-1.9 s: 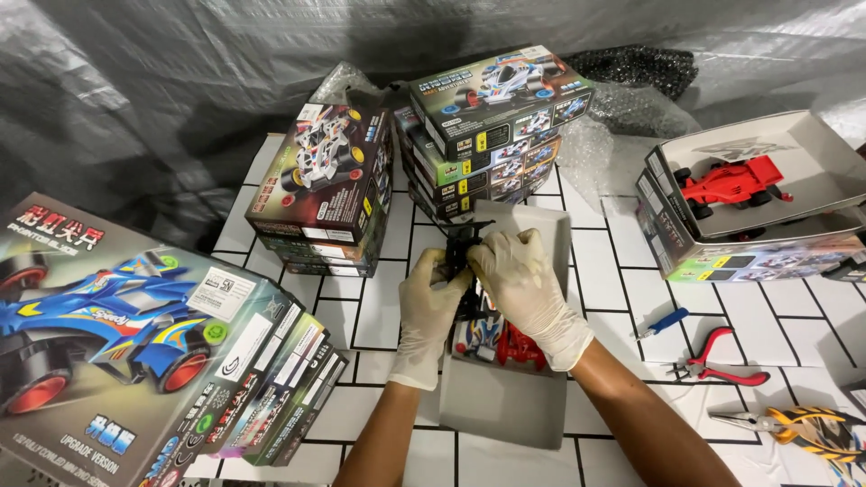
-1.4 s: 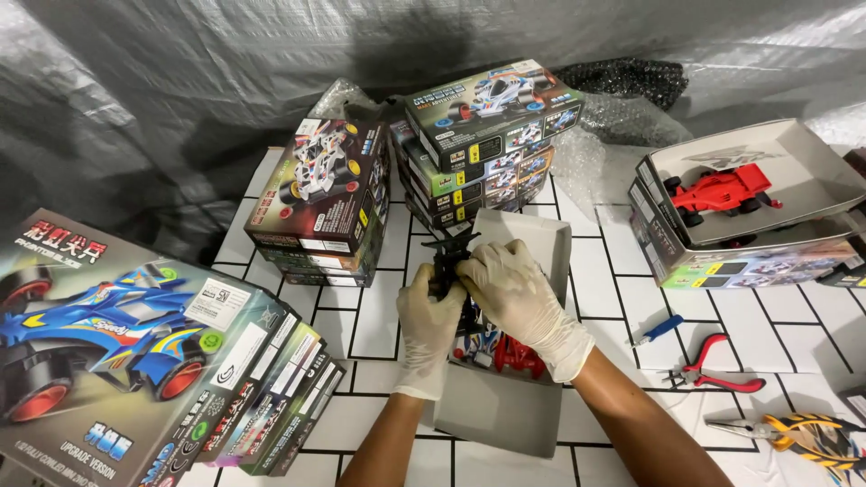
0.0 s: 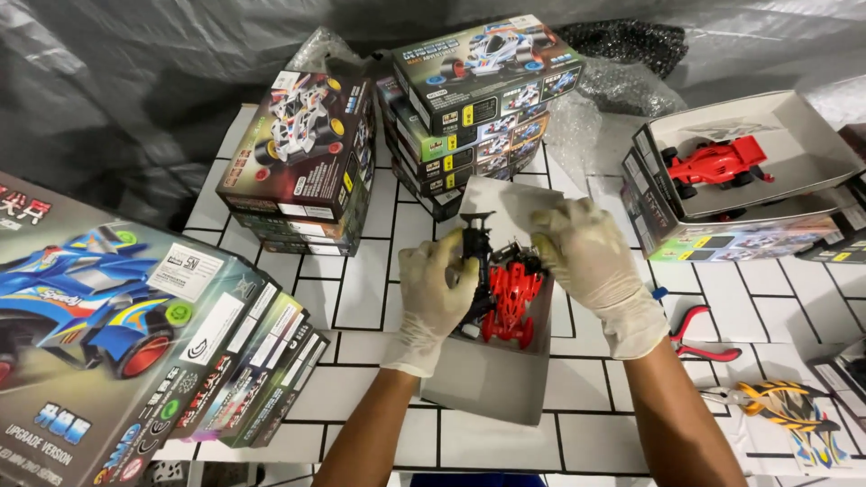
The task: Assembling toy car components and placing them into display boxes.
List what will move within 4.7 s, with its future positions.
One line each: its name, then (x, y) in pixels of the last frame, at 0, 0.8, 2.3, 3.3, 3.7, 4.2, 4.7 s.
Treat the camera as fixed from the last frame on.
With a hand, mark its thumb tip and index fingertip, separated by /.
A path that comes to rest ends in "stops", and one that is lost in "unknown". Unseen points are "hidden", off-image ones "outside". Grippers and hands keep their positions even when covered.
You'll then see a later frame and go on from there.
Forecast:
black toy car chassis: (475, 264) (458, 281) (433, 357) hidden hidden hidden hidden
grey cardboard box tray for red car: (498, 304) (485, 307) (469, 390) hidden hidden hidden hidden
box lid with dark blue race car picture: hidden hidden (515, 332) (479, 383) (476, 377) (477, 370) (470, 370)
left hand: (474, 260)/(466, 241) (448, 252)/(432, 225) (409, 305)/(398, 290) (410, 381)/(399, 324) (440, 453)/(452, 407) (457, 455)/(454, 420) (459, 461)/(450, 434)
right hand: (535, 243)/(540, 231) (551, 237)/(552, 219) (531, 260)/(515, 223) (516, 470)/(520, 367) (526, 439)/(532, 398) (530, 421)/(540, 378) (526, 415)/(545, 370)

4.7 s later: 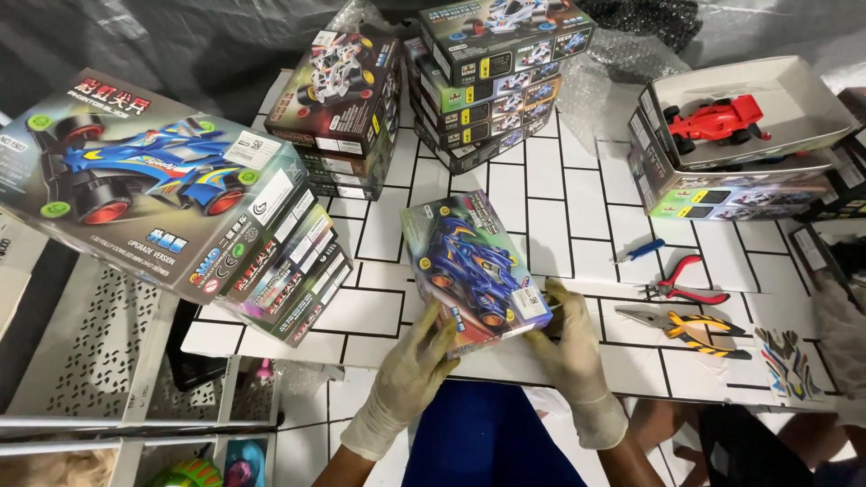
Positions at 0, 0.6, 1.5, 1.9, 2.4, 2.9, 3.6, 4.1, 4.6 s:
box lid with dark blue race car picture: (475, 269) (470, 272) (469, 276) (492, 253) (525, 208) (539, 161) (548, 164) stops
maroon box lid with white race car picture: (336, 84) (336, 84) (336, 84) (336, 84) (336, 84) (336, 84) (340, 82) (417, 133) (496, 292)
left hand: (462, 356)/(454, 322) (446, 358)/(445, 326) (450, 367)/(448, 328) (476, 368)/(465, 323) (459, 346)/(445, 315) (468, 345)/(443, 317) (437, 338)/(436, 316) (427, 337)/(420, 314) (405, 323)/(404, 314)
right hand: (523, 326)/(543, 289) (520, 341)/(541, 274) (519, 339)/(526, 299) (571, 261)/(573, 244) (504, 254)/(489, 218) (526, 201)/(512, 172) (344, 121)/(388, 116) (460, 193)/(479, 179) unknown

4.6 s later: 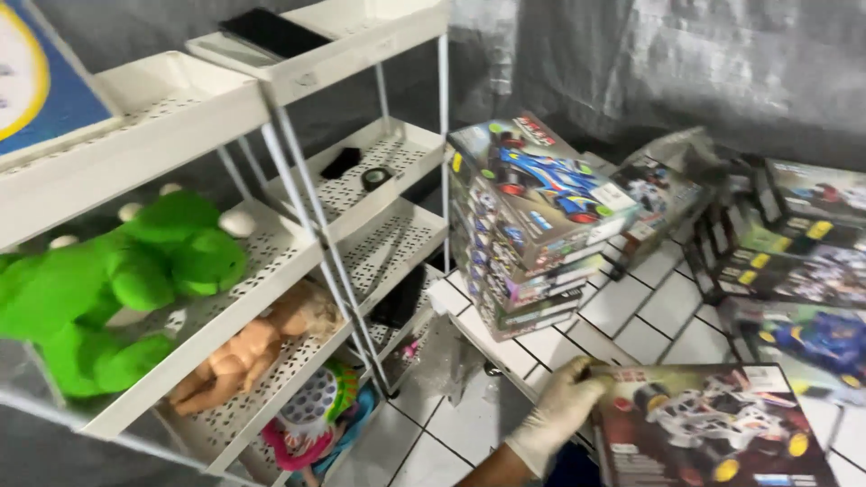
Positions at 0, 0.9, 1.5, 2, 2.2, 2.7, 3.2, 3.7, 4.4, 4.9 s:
maroon box lid with white race car picture: (710, 426) (697, 424) (719, 422) (718, 377) (663, 305) (672, 318) (692, 320) (721, 440) outside outside
grey cardboard box tray for yellow car: hidden hidden hidden (695, 436) (705, 446) outside (822, 458) (816, 396) (736, 416) (726, 419)
yellow toy car body shell: hidden hidden hidden (687, 420) (721, 439) outside (826, 443) (843, 398) (751, 413) (744, 411)
black toy car chassis with red rollers: hidden hidden hidden (685, 432) (719, 452) outside (817, 454) (835, 406) (747, 423) (739, 421)
left hand: (608, 385)/(612, 377) (644, 376)/(621, 335) (642, 461)/(669, 356) (632, 391)/(634, 359) (615, 347)/(606, 333) (617, 343)/(605, 318) (647, 362)/(640, 342) (706, 464)/(685, 421) (724, 424)/(690, 365) (656, 416)/(667, 362)

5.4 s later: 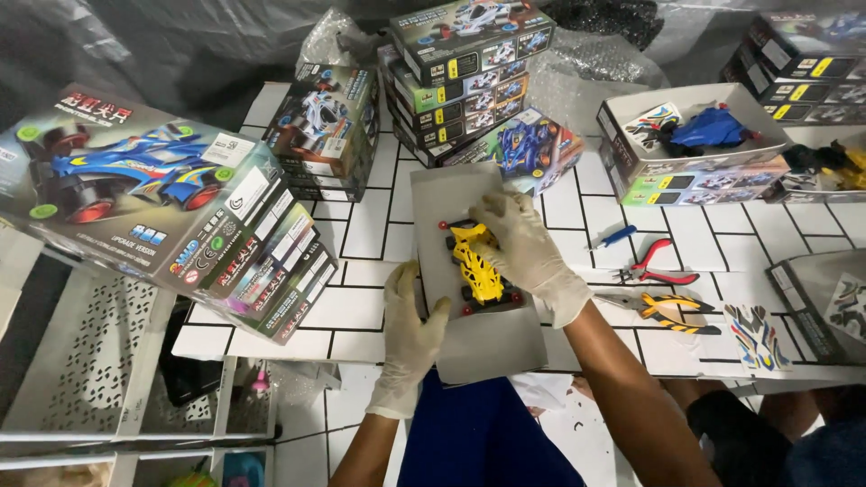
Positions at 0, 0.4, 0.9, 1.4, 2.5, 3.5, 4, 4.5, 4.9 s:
black toy car chassis with red rollers: (475, 271) (469, 266) (469, 252) (479, 244) (460, 242) (461, 251) stops
left hand: (444, 299)/(416, 262) (448, 301)/(414, 259) (489, 279)/(461, 255) (488, 268)/(471, 236) (482, 259)/(457, 233) (480, 272)/(461, 244) (483, 273)/(461, 244) (480, 268)/(462, 239) (479, 267)/(455, 229)
right hand: (467, 241)/(474, 215) (478, 259)/(483, 244) (488, 248)/(499, 238) (497, 243)/(499, 239) (507, 209)/(511, 226) (486, 221)/(487, 215) (485, 212)/(484, 216) (486, 211)/(485, 213) (480, 211)/(478, 208)

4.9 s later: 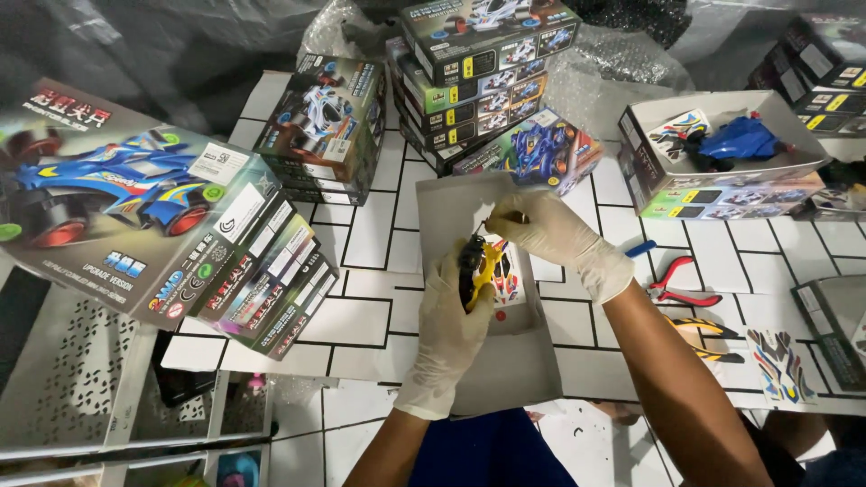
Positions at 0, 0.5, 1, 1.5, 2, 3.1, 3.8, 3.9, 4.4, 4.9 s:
yellow toy car body shell: (487, 271) (482, 274) (480, 275) (484, 271) (490, 270) (502, 294) (511, 270) (511, 270) (488, 282) (488, 282)
black toy car chassis with red rollers: (471, 266) (474, 263) (472, 264) (471, 261) (474, 256) (468, 263) (428, 272) (429, 272) (448, 273) (458, 279)
left hand: (490, 285)/(464, 244) (489, 285)/(463, 244) (487, 286)/(461, 244) (487, 283)/(458, 238) (487, 283)/(457, 228) (475, 271)/(481, 231) (423, 262)/(403, 232) (427, 263)/(403, 231) (437, 266)/(436, 239) (446, 263)/(451, 256)
right hand: (491, 224)/(489, 220) (489, 220)/(493, 221) (485, 223)/(489, 217) (495, 225)/(493, 217) (487, 236)/(486, 230) (499, 259)/(500, 244) (517, 233)/(526, 225) (510, 237)/(519, 229) (456, 292)/(452, 285) (456, 291)/(458, 293)

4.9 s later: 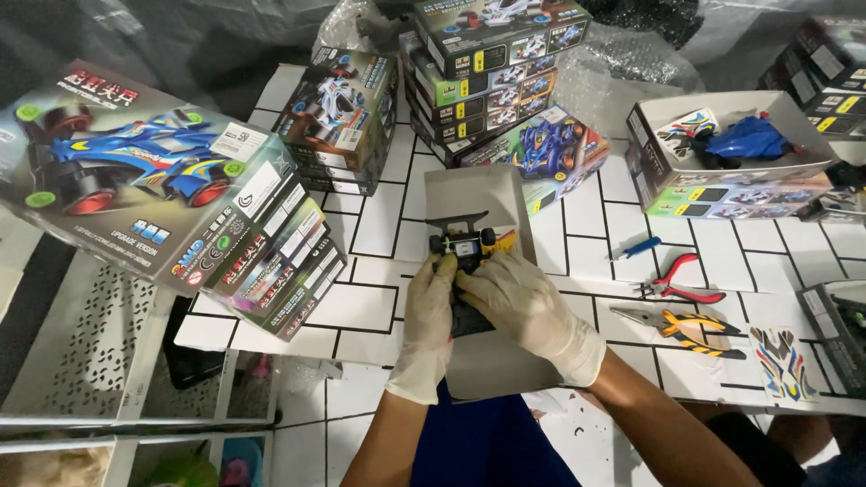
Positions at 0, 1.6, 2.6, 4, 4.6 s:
yellow toy car body shell: (501, 245) (501, 245) (501, 245) (475, 256) (479, 265)
black toy car chassis with red rollers: (463, 268) (427, 257) (454, 245) (431, 222) (442, 215)
left hand: (451, 253)/(456, 247) (464, 279)/(453, 255) (462, 268)/(452, 269) (458, 240)/(441, 228) (469, 234)/(454, 226)
right hand: (461, 277)/(463, 280) (507, 270)/(516, 274) (526, 257)/(530, 263) (468, 278)/(476, 280) (479, 281)/(488, 271)

